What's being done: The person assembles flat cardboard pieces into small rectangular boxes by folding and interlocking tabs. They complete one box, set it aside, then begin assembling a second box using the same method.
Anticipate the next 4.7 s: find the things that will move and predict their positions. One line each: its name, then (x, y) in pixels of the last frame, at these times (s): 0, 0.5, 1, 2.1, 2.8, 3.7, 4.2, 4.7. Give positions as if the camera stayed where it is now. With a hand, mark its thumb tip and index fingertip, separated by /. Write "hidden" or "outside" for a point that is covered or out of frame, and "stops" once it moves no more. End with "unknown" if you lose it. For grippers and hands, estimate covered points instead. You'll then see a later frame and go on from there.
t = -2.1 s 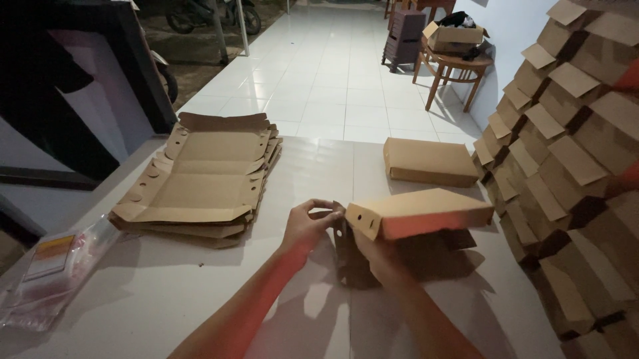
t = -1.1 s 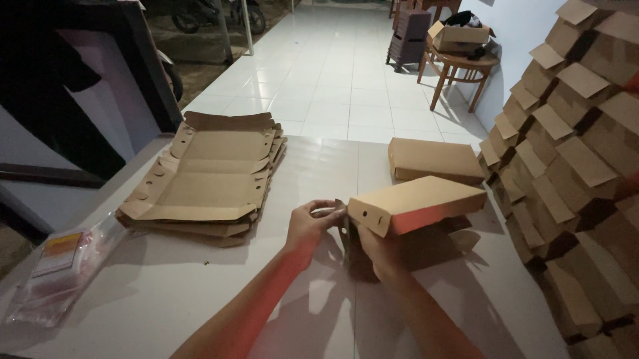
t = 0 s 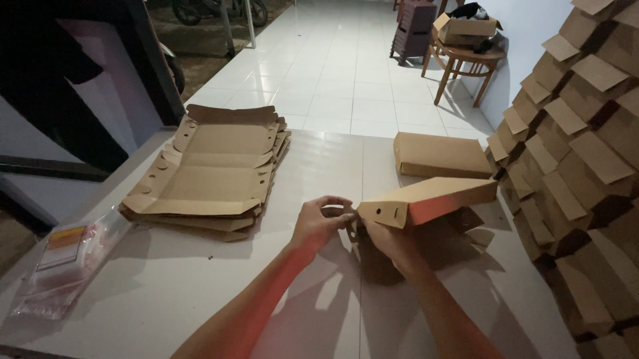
left hand: (354, 219)/(351, 202) (360, 217)/(355, 202) (356, 217)/(355, 200) (348, 208)/(344, 192) (353, 208)/(352, 197) (347, 209)/(351, 194) (353, 217)/(354, 189) (347, 204)/(343, 182)
right hand: (379, 209)/(376, 201) (377, 216)/(380, 204) (373, 220)/(379, 205) (368, 226)/(366, 223) (355, 212)/(360, 210) (353, 214)/(353, 214) (351, 219)/(354, 211) (357, 222)/(358, 219)

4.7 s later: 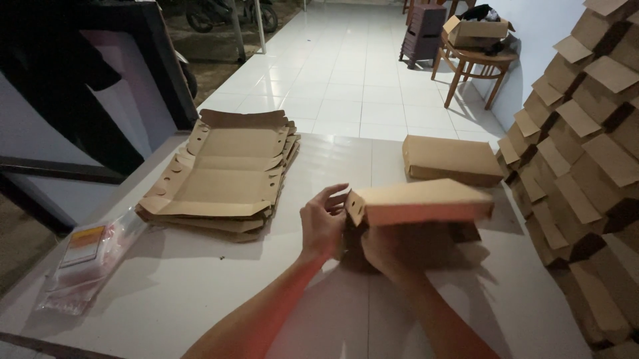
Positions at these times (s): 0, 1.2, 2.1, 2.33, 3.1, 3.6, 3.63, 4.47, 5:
partly folded brown cardboard box: (418, 220) (410, 232) (410, 223) (413, 229) (427, 240) (432, 241) (432, 240) (436, 230) (429, 236)
left hand: (352, 205)/(349, 183) (343, 205)/(345, 199) (348, 207)/(347, 198) (348, 211)/(346, 199) (360, 216)/(364, 201) (364, 214)/(366, 200) (364, 214)/(366, 200) (363, 207)/(357, 196) (358, 211)/(362, 203)
right hand: (363, 224)/(365, 221) (374, 228)/(357, 208) (364, 232)/(358, 203) (364, 209)/(363, 197) (370, 209)/(372, 208) (367, 207)/(370, 213) (367, 207)/(369, 213) (368, 227)/(376, 216) (347, 212)/(362, 210)

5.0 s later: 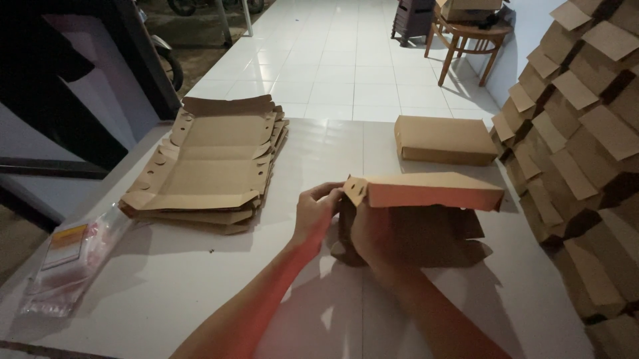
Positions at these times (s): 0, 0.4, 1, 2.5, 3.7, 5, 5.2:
partly folded brown cardboard box: (417, 214) (420, 215) (401, 210) (389, 209) (372, 197) (356, 193) (350, 196)
left hand: (345, 192)/(349, 184) (348, 197)/(351, 187) (329, 190)/(334, 180) (326, 190)/(318, 194) (399, 253)/(396, 241) (408, 227)/(403, 216) (409, 232)/(404, 220)
right hand: (335, 194)/(351, 192) (354, 211)/(362, 187) (337, 224)/(339, 193) (337, 232)/(337, 205) (421, 193)/(438, 206) (422, 212)/(409, 214) (420, 212)/(409, 210)

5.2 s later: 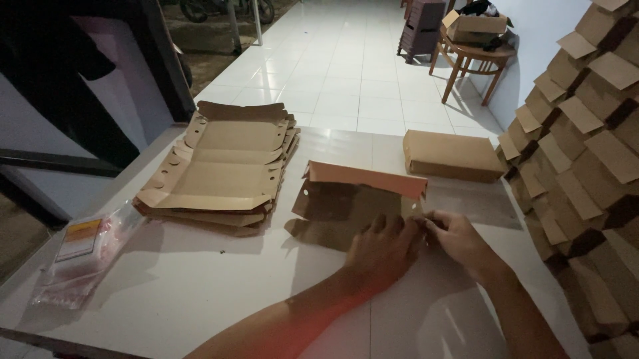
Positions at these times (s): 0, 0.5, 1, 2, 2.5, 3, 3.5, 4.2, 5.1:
partly folded brown cardboard box: (358, 204) (357, 203) (351, 194) (354, 195) (353, 195) (350, 193) (354, 194) (400, 199) (415, 204)
left hand: (416, 242)/(411, 230) (397, 219)/(396, 220) (397, 218)/(399, 219) (395, 217)/(405, 212) (402, 213)/(407, 214) (397, 211)/(404, 217) (396, 226)/(408, 228) (349, 205)/(331, 202) (353, 206)/(348, 202)
right hand: (426, 223)/(415, 221) (421, 216)/(412, 220) (412, 215)/(408, 215) (407, 213)/(408, 213) (406, 213)/(407, 217) (412, 208)/(407, 216) (407, 215)/(408, 223) (457, 201)/(464, 214) (371, 226)/(370, 220)

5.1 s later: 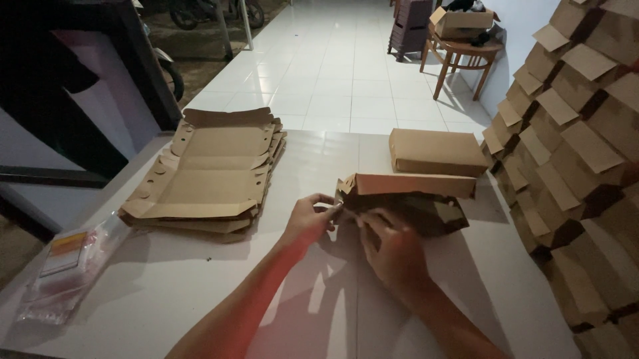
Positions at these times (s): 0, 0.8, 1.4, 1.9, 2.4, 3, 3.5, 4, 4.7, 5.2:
partly folded brown cardboard box: (404, 203) (422, 210) (429, 207) (431, 207) (431, 204) (428, 198) (427, 199) (432, 199) (416, 198) (417, 197)
left hand: (343, 208)/(339, 204) (362, 224)/(354, 215) (369, 220)/(360, 219) (371, 219)/(358, 214) (366, 216)/(360, 210) (366, 214)/(354, 204) (366, 216)/(359, 212) (367, 217)/(363, 212) (362, 212)/(357, 218) (360, 209)/(359, 217)
right hand: (361, 227)/(361, 221) (380, 235)/(375, 224) (368, 223)/(374, 224) (375, 219)/(379, 220) (372, 220)/(377, 215) (375, 215)/(376, 208) (378, 211)/(392, 191) (375, 220)/(382, 204) (371, 230)/(364, 205) (372, 231)/(365, 205)

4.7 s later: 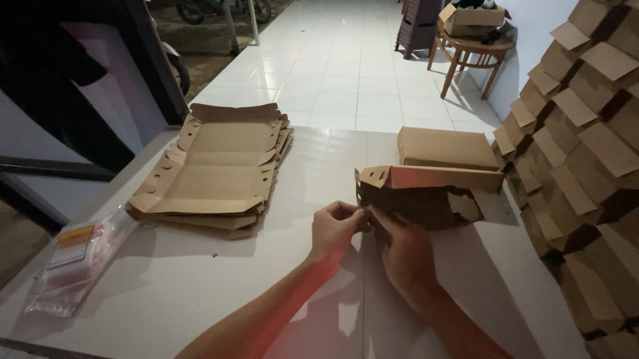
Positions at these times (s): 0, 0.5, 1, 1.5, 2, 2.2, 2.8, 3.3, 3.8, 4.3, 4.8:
partly folded brown cardboard box: (424, 196) (425, 196) (421, 197) (427, 196) (428, 198) (427, 196) (395, 194) (384, 195) (397, 210) (391, 207) (393, 212)
left hand: (369, 210)/(364, 216) (367, 207)/(366, 215) (369, 210)/(364, 216) (376, 217)/(374, 216) (373, 216)/(371, 215) (372, 215)/(373, 215) (339, 200)/(331, 192) (344, 204)/(317, 186) (347, 209)/(334, 183) (330, 190)/(337, 188) (331, 188)/(339, 185)
right hand: (378, 229)/(371, 203) (379, 229)/(372, 203) (393, 242)/(373, 207) (391, 240)/(375, 210) (389, 239)/(374, 212) (390, 240)/(375, 211) (401, 228)/(395, 210) (412, 209)/(417, 209) (445, 200)/(450, 179) (448, 198)/(441, 191) (451, 204)/(445, 195)

